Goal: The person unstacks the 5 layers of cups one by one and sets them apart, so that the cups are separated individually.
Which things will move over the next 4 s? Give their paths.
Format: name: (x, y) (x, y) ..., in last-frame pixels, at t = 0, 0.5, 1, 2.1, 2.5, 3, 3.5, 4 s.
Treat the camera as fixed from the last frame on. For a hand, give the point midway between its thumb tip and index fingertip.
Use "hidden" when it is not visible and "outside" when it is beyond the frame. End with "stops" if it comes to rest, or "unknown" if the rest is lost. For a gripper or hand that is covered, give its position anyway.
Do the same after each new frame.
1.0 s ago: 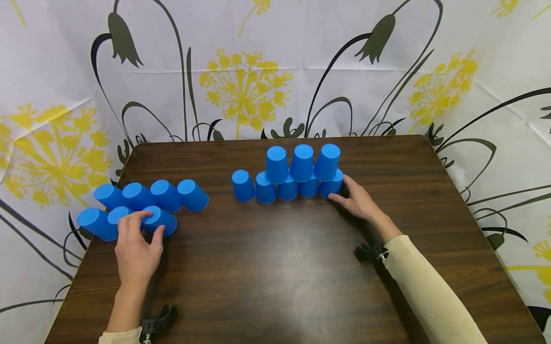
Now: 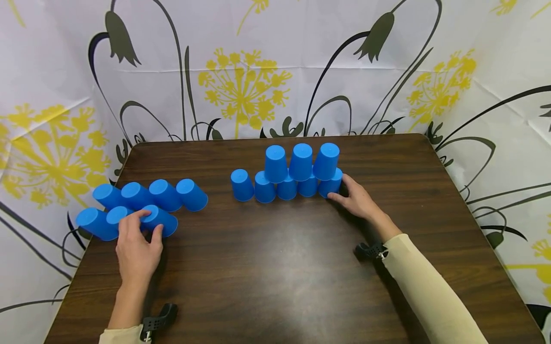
blue plastic cup: (275, 163) (275, 163) (275, 163) (275, 163) (264, 166) (201, 199) (188, 216) (187, 217)
left hand: (147, 218) (142, 219) (191, 198) (268, 161) (255, 166) (192, 196) (179, 214) (177, 217)

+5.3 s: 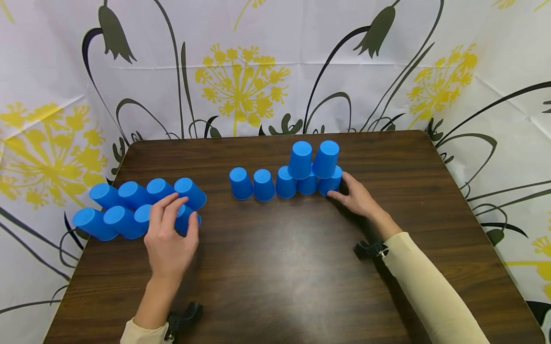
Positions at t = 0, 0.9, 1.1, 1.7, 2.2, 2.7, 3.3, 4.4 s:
blue plastic cup: (300, 160) (300, 160) (302, 158) (295, 157) (219, 197) (95, 252) (89, 250) (84, 249)
left hand: (185, 205) (295, 160) (296, 158) (287, 156) (208, 197) (80, 248) (72, 249) (61, 248)

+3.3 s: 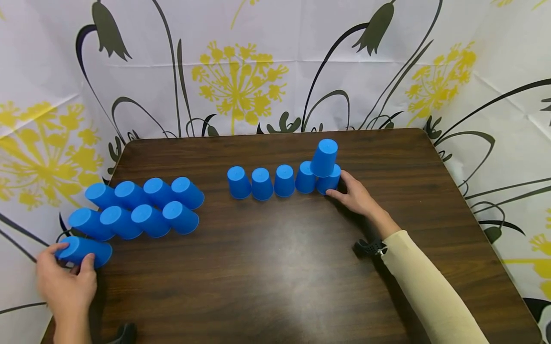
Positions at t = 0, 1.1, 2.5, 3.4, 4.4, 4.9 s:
blue plastic cup: (324, 158) (324, 158) (327, 156) (291, 181) (115, 253) (114, 250)
left hand: (68, 250) (56, 249) (320, 157) (284, 182) (103, 249) (99, 247)

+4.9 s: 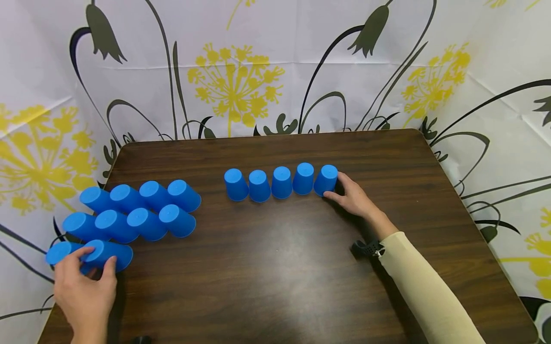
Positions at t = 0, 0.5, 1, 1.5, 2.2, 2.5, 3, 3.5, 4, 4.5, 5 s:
blue plastic cup: (236, 184) (236, 184) (236, 184) (236, 184) (237, 184) (236, 185) (220, 204) (135, 250) (137, 252) stops
left hand: (94, 252) (94, 253) (88, 245) (207, 211) (231, 179) (228, 180) (205, 199) (121, 244) (123, 248) stops

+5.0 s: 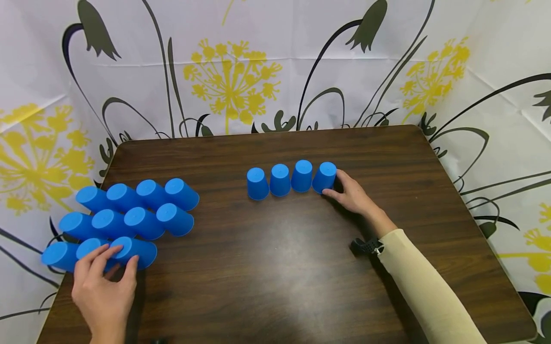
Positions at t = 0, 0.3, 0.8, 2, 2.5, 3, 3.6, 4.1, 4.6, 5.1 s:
blue plastic cup: (257, 183) (257, 183) (257, 183) (256, 184) (252, 186) (218, 218) (165, 248) stops
left hand: (119, 249) (118, 245) (218, 213) (246, 181) (242, 183) (206, 215) (154, 245) (154, 245) (154, 245) (148, 245)

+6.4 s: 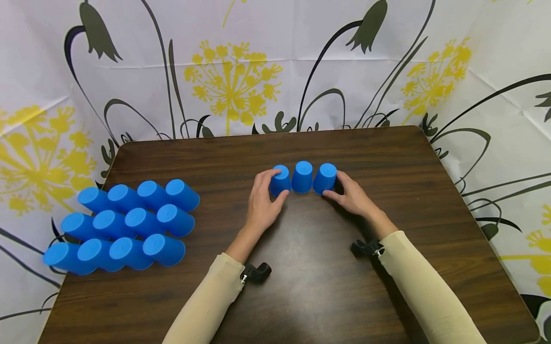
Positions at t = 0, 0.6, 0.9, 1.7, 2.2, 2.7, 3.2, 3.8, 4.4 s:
blue plastic cup: (281, 180) (273, 181) (226, 183) (212, 192) stops
blue plastic cup: (302, 177) (302, 177) (302, 177) (302, 177) (302, 177) (302, 177) (302, 177) (302, 177) (280, 186)
left hand: (274, 181) (263, 179) (221, 179) (203, 188) (202, 188) (221, 186) (287, 185) (296, 174) (275, 183)

